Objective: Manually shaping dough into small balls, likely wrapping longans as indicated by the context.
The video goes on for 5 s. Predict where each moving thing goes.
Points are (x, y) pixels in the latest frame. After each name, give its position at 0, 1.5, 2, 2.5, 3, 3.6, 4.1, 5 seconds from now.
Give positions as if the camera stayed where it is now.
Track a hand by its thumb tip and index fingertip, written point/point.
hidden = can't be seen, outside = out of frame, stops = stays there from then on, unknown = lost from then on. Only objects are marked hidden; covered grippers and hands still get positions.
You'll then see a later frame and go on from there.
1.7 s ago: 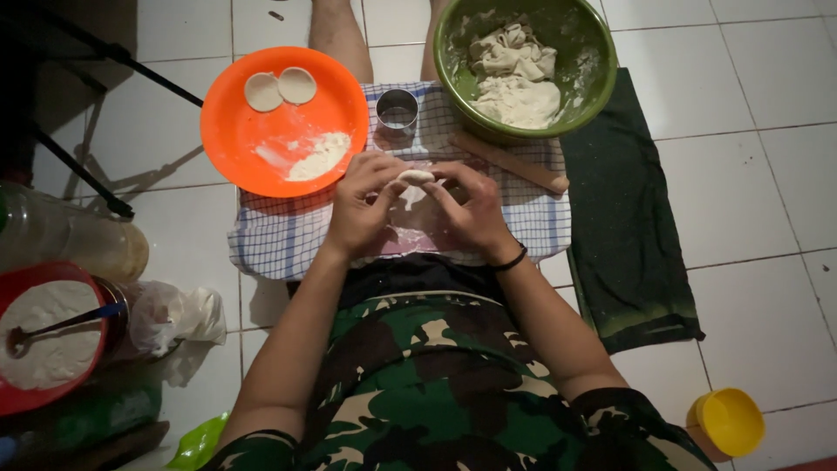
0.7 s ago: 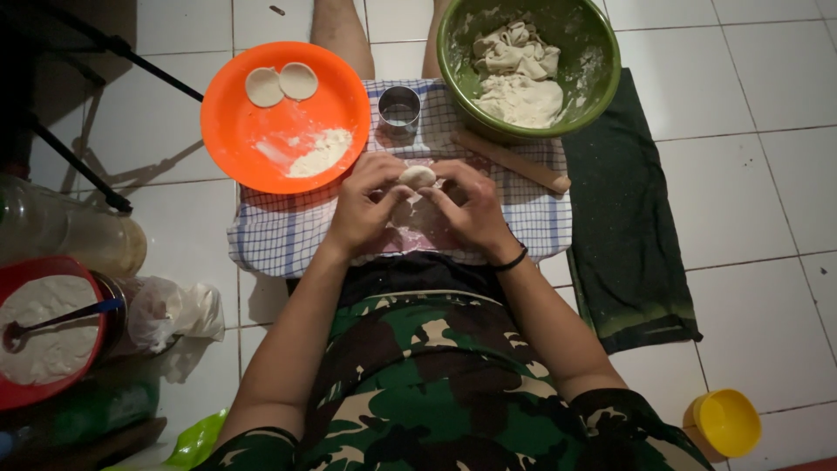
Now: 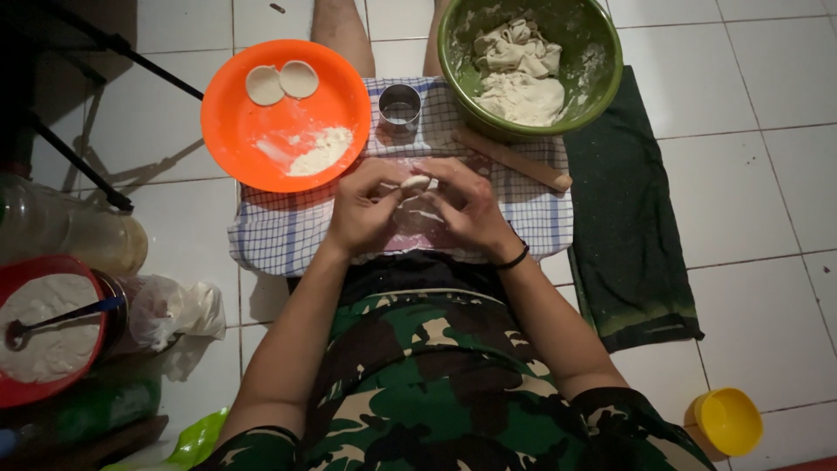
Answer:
small piece of white dough: (416, 183) (411, 181) (409, 158) (300, 143) (298, 142) (312, 147) (435, 162) (435, 176)
left hand: (415, 192)/(413, 182) (421, 193)/(413, 179) (412, 208)/(402, 166) (404, 194)/(402, 182) (409, 186)/(409, 172) (418, 185)/(417, 177) (400, 149)/(415, 134) (441, 189)/(429, 172)
right hand: (418, 192)/(414, 168) (418, 190)/(419, 180) (418, 161)/(417, 160) (313, 140)/(305, 135) (317, 132)/(302, 131) (321, 136)/(309, 133) (449, 159)/(449, 148) (436, 194)/(438, 167)

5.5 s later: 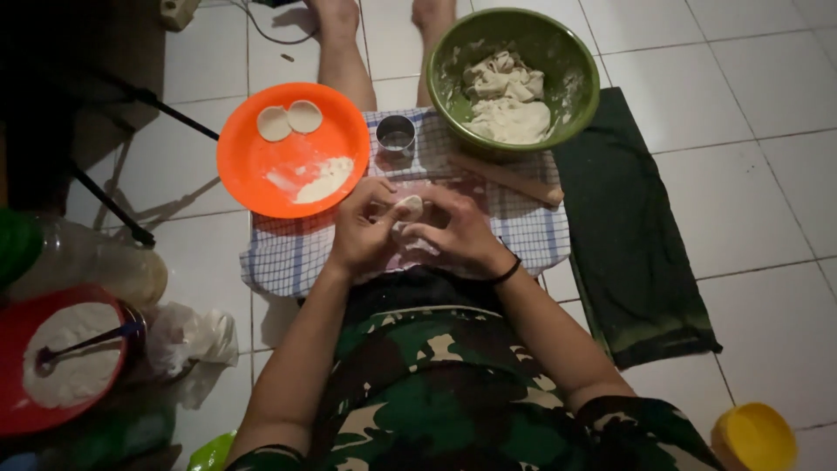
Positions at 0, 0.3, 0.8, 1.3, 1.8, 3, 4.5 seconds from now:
left hand: (412, 206)/(398, 201) (411, 206)/(404, 200) (411, 211)/(415, 196) (413, 214)/(411, 207) (417, 215)/(410, 204) (417, 219)/(410, 213) (414, 213)/(405, 202)
right hand: (403, 233)/(407, 198) (416, 215)/(420, 201) (426, 199)/(424, 178) (410, 220)/(410, 205) (417, 220)/(416, 214) (413, 231)/(405, 209) (418, 214)/(421, 208)

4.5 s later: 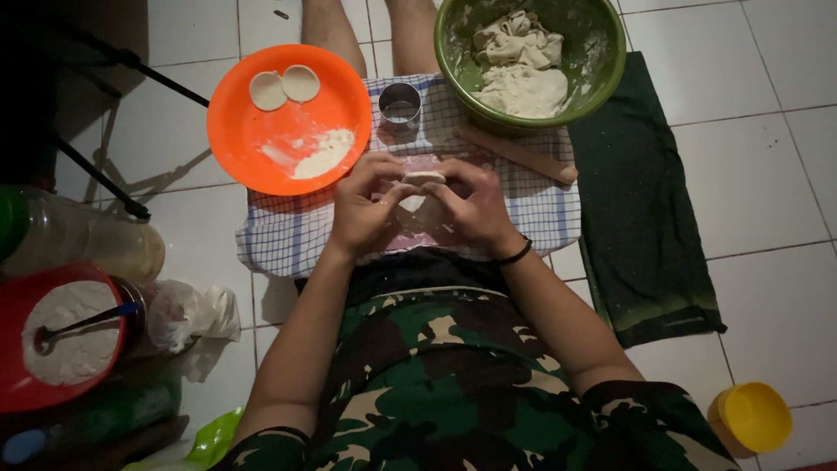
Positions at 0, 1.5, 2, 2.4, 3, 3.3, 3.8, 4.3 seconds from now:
right hand: (422, 189)/(425, 182) (412, 195)/(414, 165) (429, 198)/(428, 188) (422, 205)/(416, 185) (427, 186)/(426, 172) (420, 193)/(420, 179) (422, 199)/(419, 188) (425, 195)/(424, 191)

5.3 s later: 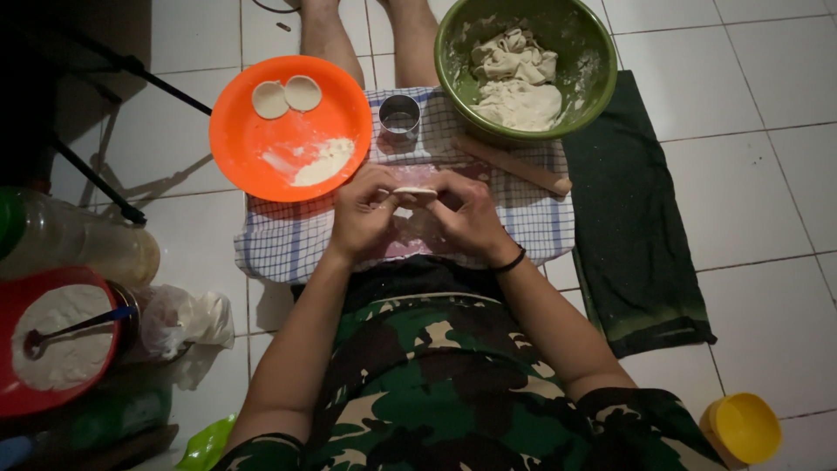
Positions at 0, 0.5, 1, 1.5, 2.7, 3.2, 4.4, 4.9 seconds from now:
small piece of white dough: (415, 192) (422, 182) (411, 198) (422, 181) (423, 176) (420, 183) stops
left hand: (412, 192)/(409, 190) (414, 191)/(412, 184) (413, 197)/(409, 200) (417, 193)/(412, 188) (426, 177)/(425, 167) (418, 181)/(416, 180) stops
right hand: (419, 196)/(421, 196) (427, 191)/(429, 182) (422, 207)/(417, 190) (427, 192)/(431, 181) (431, 186)/(428, 178) (414, 195)/(414, 179) (422, 199)/(416, 186) (425, 192)/(421, 185)

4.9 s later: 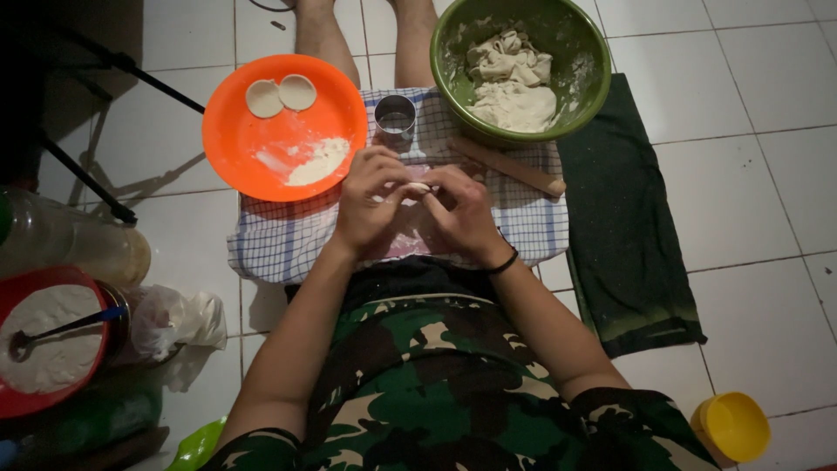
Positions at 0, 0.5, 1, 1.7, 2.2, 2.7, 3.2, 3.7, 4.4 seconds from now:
small piece of white dough: (416, 188) (417, 176) (415, 171) (420, 189) (425, 177) (414, 183) (423, 178) (419, 191) (423, 187)
left hand: (419, 184)/(413, 180) (414, 178)/(408, 163) (410, 180)/(399, 160) (419, 189)/(415, 188) (417, 184)/(411, 170) (411, 180)/(411, 182) (423, 188)/(410, 156) (422, 191)/(419, 185) (422, 187)/(417, 180)
right hand: (422, 192)/(419, 185) (419, 190)/(424, 185) (414, 196)/(423, 173) (419, 202)/(416, 180) (436, 183)/(435, 178) (410, 196)/(415, 164) (431, 181)/(435, 178) (420, 202)/(418, 181) (423, 195)/(423, 185)

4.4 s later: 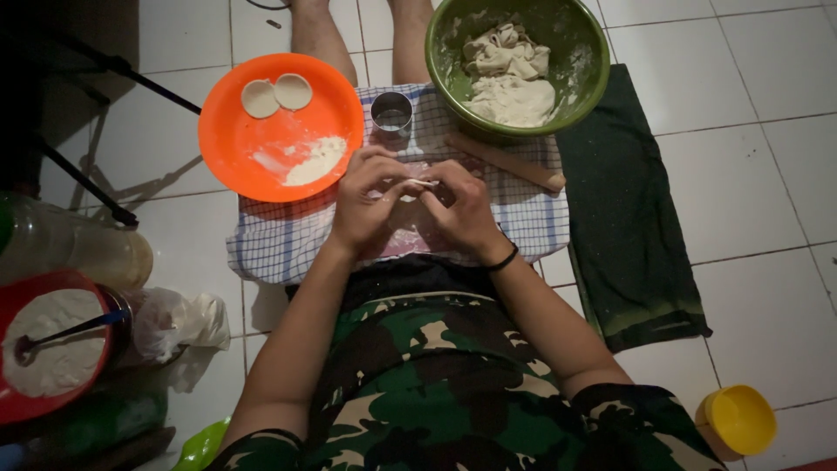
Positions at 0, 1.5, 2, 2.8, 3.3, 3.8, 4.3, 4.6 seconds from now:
left hand: (418, 184)/(413, 176) (413, 181)/(401, 165) (407, 180)/(396, 175) (404, 176)/(401, 171) (419, 181)/(409, 170) (405, 179)/(400, 176) (410, 177)/(405, 155) (406, 170)/(398, 160)
right hand: (420, 192)/(420, 181) (415, 186)/(415, 170) (422, 182)/(416, 156) (413, 188)/(420, 171) (438, 168)/(437, 163) (414, 188)/(412, 165) (424, 190)/(424, 176) (409, 192)/(414, 165)

